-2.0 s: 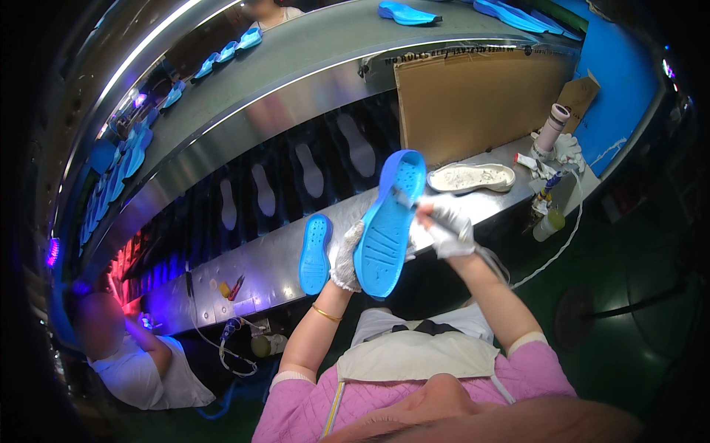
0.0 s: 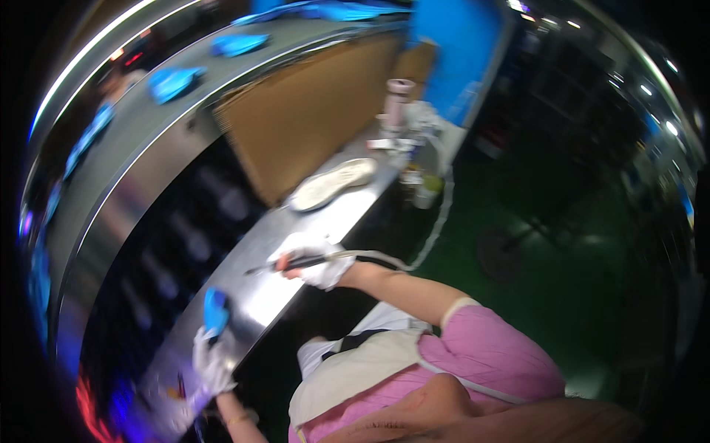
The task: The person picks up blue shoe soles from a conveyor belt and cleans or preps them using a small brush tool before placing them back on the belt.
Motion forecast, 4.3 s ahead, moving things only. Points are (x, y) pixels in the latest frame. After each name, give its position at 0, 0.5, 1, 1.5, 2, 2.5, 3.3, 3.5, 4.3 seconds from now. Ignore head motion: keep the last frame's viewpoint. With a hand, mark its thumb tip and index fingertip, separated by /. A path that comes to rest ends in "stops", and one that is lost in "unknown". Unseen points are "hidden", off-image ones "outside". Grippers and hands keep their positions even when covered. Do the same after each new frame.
black-handled brush with hose: (293, 264) (311, 260) (320, 257) (294, 279) (308, 318) (312, 298) (304, 291) (307, 284) (298, 262)
blue shoe sole: (215, 312) (258, 346) (291, 307) (289, 305) (282, 320) (257, 296) (226, 274) (244, 267) (255, 271)
left hand: (209, 338)/(211, 331) (196, 297)/(233, 286) (228, 297)/(253, 271) (234, 301)/(261, 275) (226, 307)/(269, 280) (222, 314)/(266, 273) (200, 309)/(234, 254) (216, 283)/(253, 250) (238, 243)/(252, 248)
right hand: (290, 276)/(286, 269) (297, 276)/(296, 265) (294, 272)/(294, 265) (280, 295)/(274, 280) (300, 324)/(299, 317) (299, 306)/(301, 301) (300, 309)/(295, 301) (305, 305)/(300, 298) (297, 278)/(294, 274)

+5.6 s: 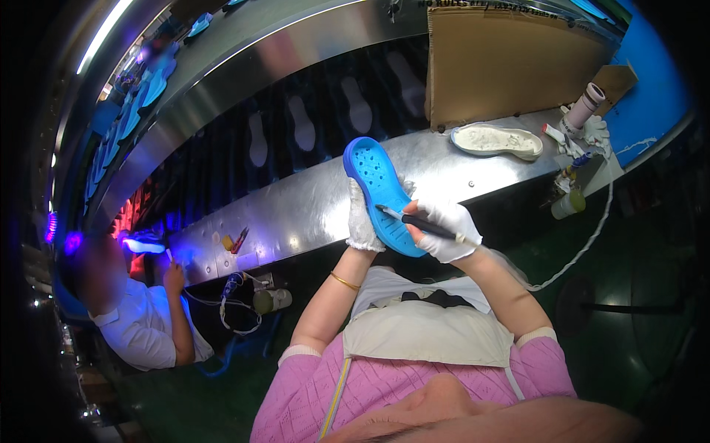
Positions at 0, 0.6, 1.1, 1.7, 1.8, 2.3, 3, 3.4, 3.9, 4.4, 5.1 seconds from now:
black-handled brush with hose: (424, 226) (447, 211) (433, 229) (430, 228) (434, 240) (428, 228) (450, 210) (468, 181) (460, 203) (464, 195) (452, 205)
blue shoe sole: (383, 197) (378, 185) (380, 161) (383, 149) (381, 148) (404, 160) (420, 194) (416, 192) (398, 188) (400, 187) (377, 198)
left hand: (347, 180)/(387, 170) (336, 174)/(387, 159) (339, 181)/(385, 159) (338, 161)/(383, 148) (336, 158)/(385, 144) (361, 145)/(403, 150) (403, 164)/(420, 179) (381, 173)/(424, 181) (364, 179)/(400, 177) (364, 185)/(397, 178) (337, 196)/(379, 185)
right hand: (413, 234)/(410, 217) (426, 217)/(426, 213) (417, 229)/(416, 223) (415, 235)/(413, 229) (416, 245)/(416, 241) (416, 237)/(415, 229) (440, 225)/(439, 216) (451, 186)/(454, 180) (438, 215)/(439, 205) (451, 197)/(449, 194) (439, 224)/(437, 218)

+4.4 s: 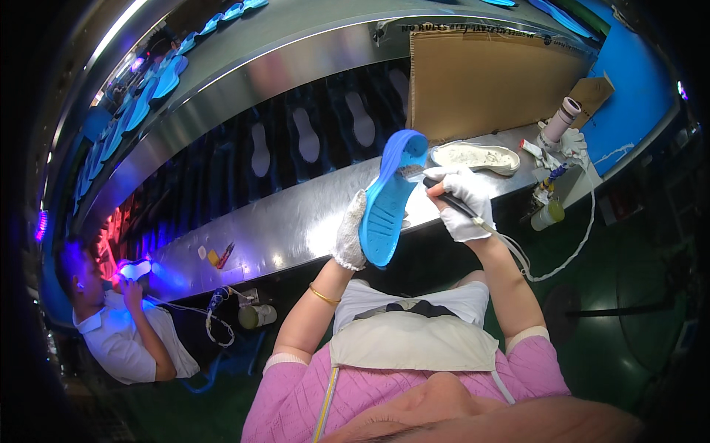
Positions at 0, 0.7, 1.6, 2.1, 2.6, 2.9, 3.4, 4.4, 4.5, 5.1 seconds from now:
black-handled brush with hose: (449, 199) (440, 207) (428, 247) (423, 241) (455, 208) (455, 210) (455, 207) (439, 185) (439, 180) (484, 181)
blue shoe sole: (390, 197) (370, 204) (370, 204) (381, 211) (380, 225) (381, 224) (381, 223) (375, 222) (372, 221) (354, 102)
left hand: (357, 194)/(386, 189) (333, 203)/(371, 194) (332, 199)/(376, 191) (342, 202)/(388, 197) (343, 215)/(394, 217) (341, 215)/(394, 216) (343, 213)/(395, 214) (340, 214)/(387, 213) (336, 212)/(384, 210) (305, 72)/(370, 70)
right hand: (438, 203)/(436, 198) (428, 225)/(427, 218) (415, 257)/(416, 252) (411, 244)/(412, 239) (445, 208)/(445, 200) (436, 209)/(438, 201) (440, 203)/(443, 195) (423, 190)/(424, 182) (424, 189)/(425, 180) (497, 191)/(499, 182)

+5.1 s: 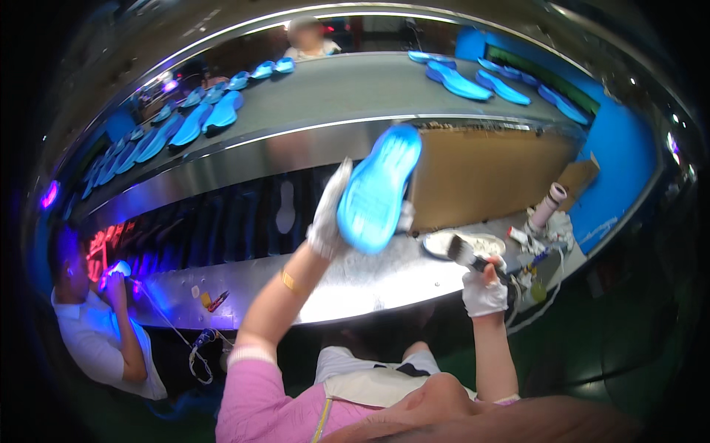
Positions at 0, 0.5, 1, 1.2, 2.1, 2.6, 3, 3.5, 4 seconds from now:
black-handled brush with hose: (475, 261) (451, 275) (434, 279) (433, 282) (381, 296) (400, 303) (430, 314) (397, 309) (408, 297)
blue shoe sole: (379, 188) (390, 80) (390, 80) (390, 80) (390, 80) (390, 80) (390, 80) hidden hidden
blue shoe sole: (223, 112) (219, 108) (227, 132) (258, 256) (362, 317) (358, 318) (373, 329) (352, 275) (334, 255)
left hand: (350, 158)/(397, 164) (244, 119)/(242, 100) (178, 135)/(190, 124) (185, 180)/(214, 200) (330, 278)/(357, 269) (327, 274)/(364, 273) (355, 301)/(394, 307) (318, 271)/(377, 265) (296, 261)/(352, 236)
right hand: (485, 270)/(486, 263) (440, 280)/(448, 272) (422, 283)/(426, 274) (422, 285)/(429, 276) (371, 292)/(378, 281) (384, 308)/(388, 299) (415, 317)/(421, 311) (388, 310)/(388, 304) (395, 298)/(395, 295)

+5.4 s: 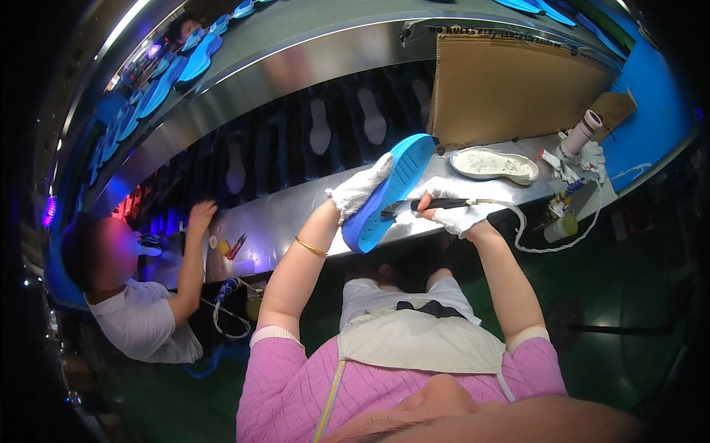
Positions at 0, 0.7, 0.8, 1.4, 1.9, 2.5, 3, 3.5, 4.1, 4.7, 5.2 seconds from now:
black-handled brush with hose: (433, 204) (442, 201) (427, 211) (415, 238) (415, 246) (432, 231) (419, 238) (432, 231) (428, 223) (437, 216) (412, 236)
blue shoe sole: (388, 193) (386, 223) (394, 230) (376, 212) (368, 204) (378, 175) (373, 171) (390, 169) (414, 194) (399, 187) (387, 190)
left hand: (390, 159)/(397, 173) (363, 206)/(395, 200) (361, 204)/(401, 199) (342, 191)/(379, 183) (330, 182)/(376, 172) (332, 195)/(382, 177) (330, 180)/(381, 167) (342, 162)/(389, 162) (387, 166)/(408, 185) (363, 176)/(400, 180) (350, 191)/(385, 184)
right hand: (421, 221)/(422, 214) (420, 202)/(428, 195) (409, 215)/(416, 207) (401, 243)/(400, 230) (403, 249)/(401, 242) (412, 234)/(413, 229) (404, 241)/(402, 236) (414, 241)/(416, 232) (413, 240)/(411, 230) (421, 227)/(423, 221) (393, 243)/(399, 231)

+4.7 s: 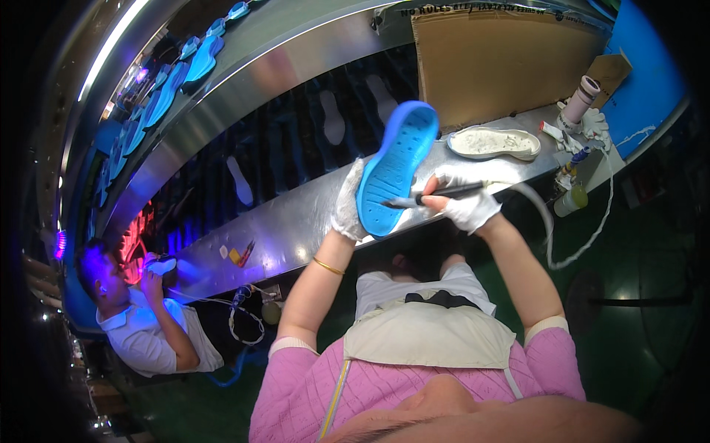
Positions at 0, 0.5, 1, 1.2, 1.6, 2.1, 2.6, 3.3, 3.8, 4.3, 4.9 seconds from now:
black-handled brush with hose: (438, 195) (414, 216) (451, 139) (428, 191) (446, 170) (497, 184) (462, 186) (467, 187) (434, 210) (421, 212) (439, 247)
blue shoe sole: (395, 168) (384, 174) (391, 197) (387, 194) (379, 184) outside outside stops
blue shoe sole: (202, 60) (202, 60) (202, 60) (202, 60) (202, 60) (202, 60) (193, 60) (197, 233) (365, 260) (380, 241) (385, 255)
left hand: (361, 163)/(398, 164) (350, 180)/(384, 170) (360, 193)/(403, 188) (351, 194)/(391, 188) (353, 186)/(385, 176) outside (217, 79)/(210, 75) (150, 153)/(184, 177) (334, 208)/(385, 205) (335, 205)/(375, 192) (354, 229)/(406, 227)
right hand: (423, 208)/(425, 201) (397, 225)/(401, 213) (433, 143)/(437, 141) (416, 194)/(419, 185) (436, 174)/(433, 168) (478, 190)/(490, 178) (449, 193)/(454, 179) (452, 191)/(459, 178) (421, 212)/(425, 204) (396, 222)/(395, 210) (420, 250)/(421, 243)

